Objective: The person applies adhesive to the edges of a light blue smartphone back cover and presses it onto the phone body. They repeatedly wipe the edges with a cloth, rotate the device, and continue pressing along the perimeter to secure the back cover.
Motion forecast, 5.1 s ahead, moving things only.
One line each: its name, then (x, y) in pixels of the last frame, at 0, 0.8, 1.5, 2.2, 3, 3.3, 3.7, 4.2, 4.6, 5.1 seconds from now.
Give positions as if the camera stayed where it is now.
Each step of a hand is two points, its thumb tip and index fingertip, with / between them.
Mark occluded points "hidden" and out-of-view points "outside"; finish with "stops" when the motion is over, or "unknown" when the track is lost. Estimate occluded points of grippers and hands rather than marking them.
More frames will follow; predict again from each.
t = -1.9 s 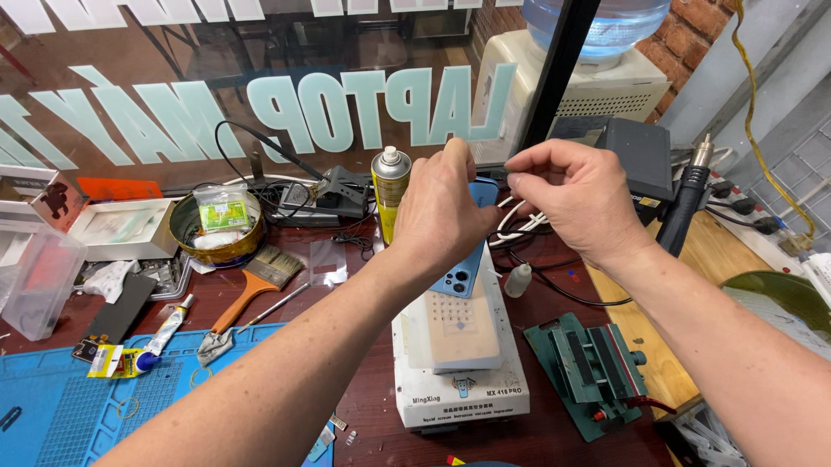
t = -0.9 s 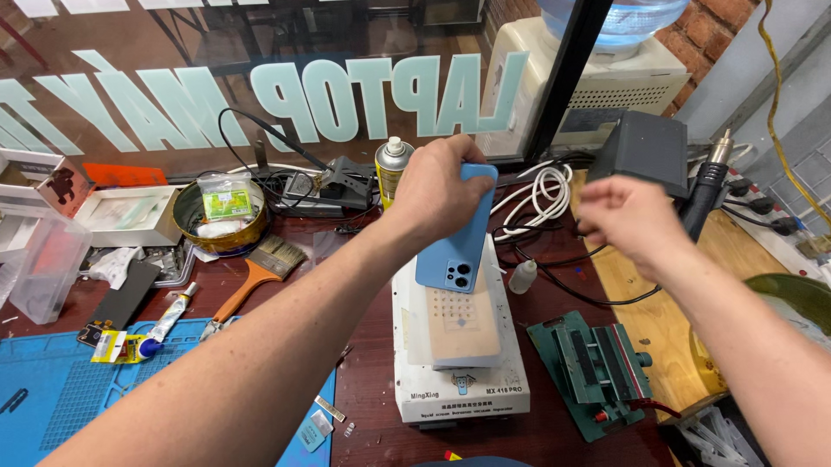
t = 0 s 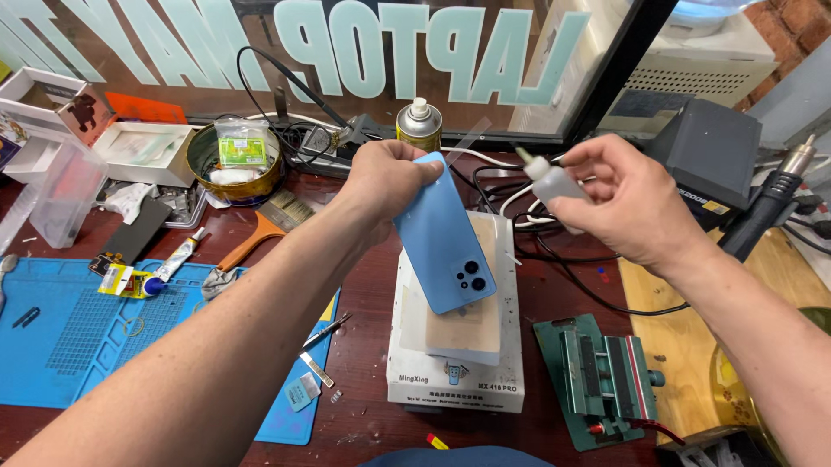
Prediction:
light blue smartphone: (441, 233) (444, 236) (447, 236) (463, 216) (481, 232) (484, 236) (484, 236) (480, 246) stops
small translucent squeeze bottle: (556, 189) (520, 154) (560, 148) (541, 271) (546, 282) stops
thin clear plastic strip: (467, 140) (472, 142) (475, 141) (494, 146) (520, 153) (512, 168) (512, 171) (511, 171) stops
left hand: (440, 165)/(434, 167) (440, 165)/(434, 168) (445, 165)/(437, 166) (496, 154)/(481, 140) (493, 183)/(492, 137) (494, 212)/(489, 145) (497, 207)/(483, 147) (498, 194)/(479, 148) (509, 194)/(479, 147) (500, 198)/(479, 152)
right hand: (560, 204)/(565, 170) (515, 167)/(516, 141) (576, 129)/(550, 128) (534, 282)/(550, 260) (529, 159)/(522, 153) (522, 172)/(516, 164) (520, 171)/(513, 168) (519, 176)/(513, 170) (519, 176)/(513, 173) (518, 180)/(514, 177)

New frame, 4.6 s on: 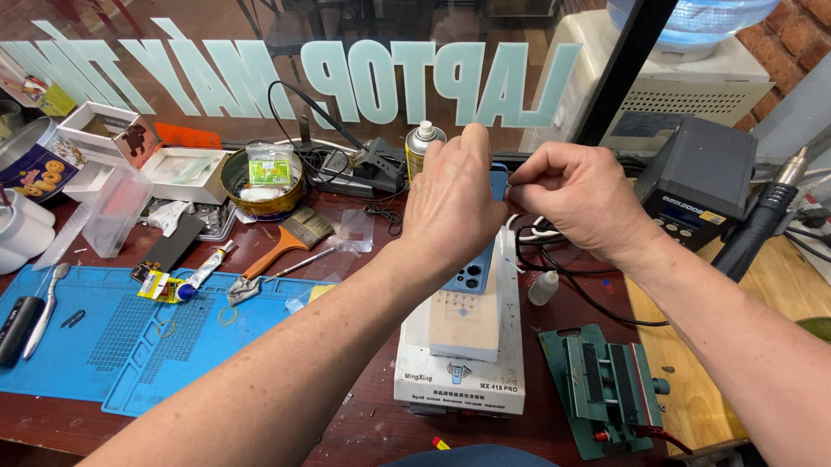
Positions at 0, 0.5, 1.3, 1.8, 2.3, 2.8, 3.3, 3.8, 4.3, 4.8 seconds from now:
thin clear plastic strip: (508, 187) (507, 190) (506, 195) (506, 198) (505, 200) (504, 203) (503, 209) (502, 213) (501, 213) (518, 190)
left hand: (507, 205)/(479, 162) (499, 208)/(479, 166) (488, 211)/(481, 166) (490, 207)/(480, 166) (491, 209)/(480, 168) (489, 213)/(480, 169) (496, 221)/(481, 169) (480, 217)/(478, 170) stops
right hand: (517, 189)/(511, 186) (516, 192)/(512, 190) (512, 197)/(511, 193) (513, 202)/(509, 198) (510, 205)/(509, 201) (510, 207)/(509, 203) (507, 214)/(506, 209) (502, 220)/(505, 216) (504, 218)/(501, 212) (539, 199)/(527, 192)

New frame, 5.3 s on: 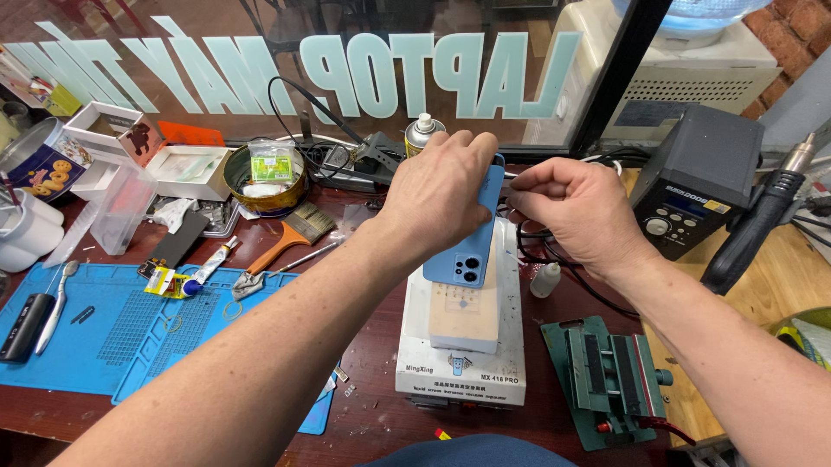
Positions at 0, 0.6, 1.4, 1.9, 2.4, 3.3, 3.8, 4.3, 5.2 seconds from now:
thin clear plastic strip: (508, 189) (502, 200) (500, 209) (499, 215) (497, 221) (495, 233) (494, 237) (492, 240) (490, 244)
right hand: (512, 197)/(509, 191) (500, 208)/(500, 206) (501, 218)/(505, 217) (500, 223)/(503, 221) (501, 226)/(501, 224) (499, 239)/(499, 236) (497, 242)/(497, 241) (494, 246)/(496, 245) (493, 248)/(494, 243)

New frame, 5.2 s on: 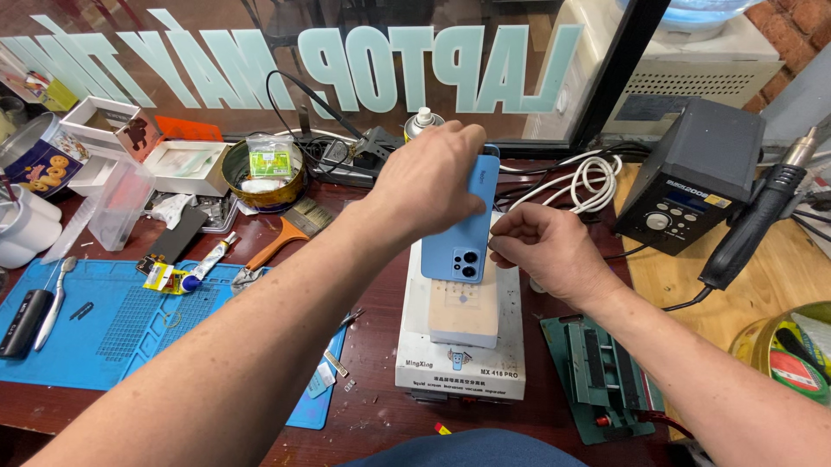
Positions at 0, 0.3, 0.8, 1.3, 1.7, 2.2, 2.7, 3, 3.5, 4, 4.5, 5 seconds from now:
light blue smartphone: (462, 223) (465, 220) (470, 217) (463, 223) (422, 226) (360, 275) (374, 277) (436, 255) (440, 230) (438, 238) (428, 238) (440, 257)
small white wiping cloth: (170, 208) (170, 208) (170, 208) (170, 208) (170, 208) (170, 208) (170, 208) (170, 208) (504, 131) (468, 179) (455, 219) (409, 247)
thin clear plastic strip: (491, 239) (502, 241) (522, 245) (525, 244) (487, 229) hidden hidden hidden hidden (511, 261) (516, 267) (522, 273)
left hand: (474, 208)/(466, 163) (471, 191)/(457, 173) (456, 175)/(468, 195) (450, 202)/(469, 210) (388, 186)/(437, 200) (314, 253)/(360, 252) (333, 247)/(375, 249) (397, 220)/(442, 221) (399, 194)/(445, 197) (400, 190)/(440, 205) (398, 188)/(448, 209) (366, 165)/(466, 209)
right hand: (493, 242)/(494, 238) (488, 244)/(490, 198) (487, 213)/(487, 195) (553, 171)/(530, 195) (589, 271)/(585, 247) (478, 138)/(471, 129) (451, 182)/(451, 190) (499, 152)/(506, 148) (533, 121)/(536, 123) (440, 170)/(441, 158) (435, 221)/(435, 211) (403, 238)/(407, 235)

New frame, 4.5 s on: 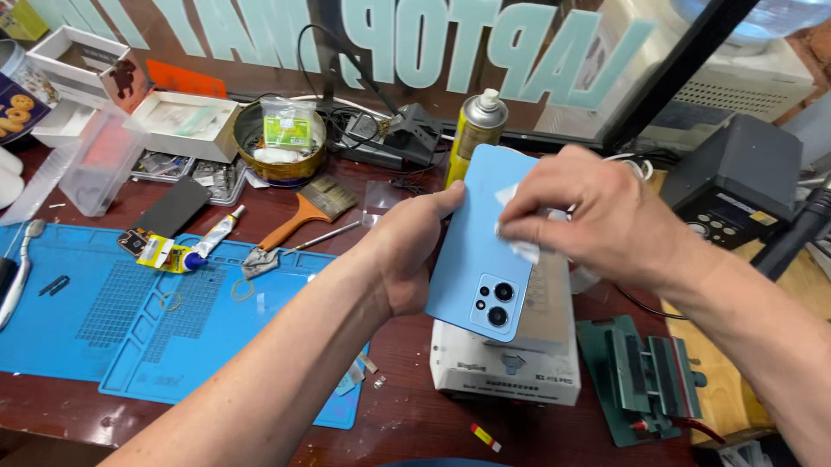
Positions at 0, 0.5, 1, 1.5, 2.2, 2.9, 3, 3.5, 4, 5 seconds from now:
light blue smartphone: (486, 243) (498, 264) (506, 260) (475, 229) (503, 212) (515, 220) stops
small white wiping cloth: (519, 227) (477, 252) (560, 217) (676, 231) (646, 330) stops
thin clear plastic strip: (577, 283) (584, 290) (591, 297) hidden hidden (539, 249) stops
left hand: (461, 187)/(509, 215) (434, 159)/(528, 218) (441, 161)/(528, 223) (469, 203)/(482, 202) (505, 218)/(510, 202) (540, 168)/(510, 185) (526, 144)/(512, 182) (519, 148)/(524, 182) stops
right hand: (510, 228)/(510, 218) (475, 242)/(478, 240) (529, 211)/(526, 207) (660, 204)/(664, 200) (558, 233)/(550, 220) (541, 249)/(542, 245) (540, 249)/(541, 245) (547, 246)/(540, 240) (546, 249)/(539, 241) (538, 247)/(539, 245)

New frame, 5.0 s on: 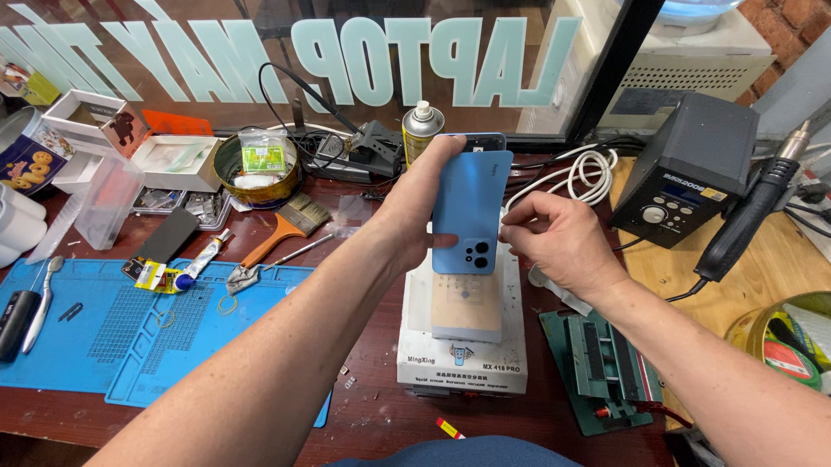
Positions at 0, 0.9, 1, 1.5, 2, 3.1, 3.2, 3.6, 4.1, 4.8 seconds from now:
light blue smartphone: (469, 206) (468, 207) (468, 207) (467, 208) (466, 207) (465, 208) (465, 207) (461, 204) (452, 216) (442, 209)
small translucent squeeze bottle: (538, 276) (538, 276) (538, 276) (538, 276) (538, 276) (538, 276) (538, 276) (538, 276) (550, 268) (558, 176)
left hand: (458, 138)/(473, 166) (457, 141)/(473, 167) (457, 141)/(473, 167) (456, 146)/(472, 171) (456, 147)/(469, 167) (454, 147)/(467, 168) (454, 148)/(466, 168) (473, 197)/(457, 176) (437, 214)/(441, 207) (442, 177)/(466, 202)
right hand: (501, 232)/(502, 230) (499, 235)/(501, 235) (499, 235)/(501, 235) (497, 236)/(499, 236) (497, 238)/(498, 239) (496, 241)/(498, 241) (496, 242)/(498, 241) (522, 233)/(519, 210) (549, 280)/(553, 254) (556, 203)/(544, 164)

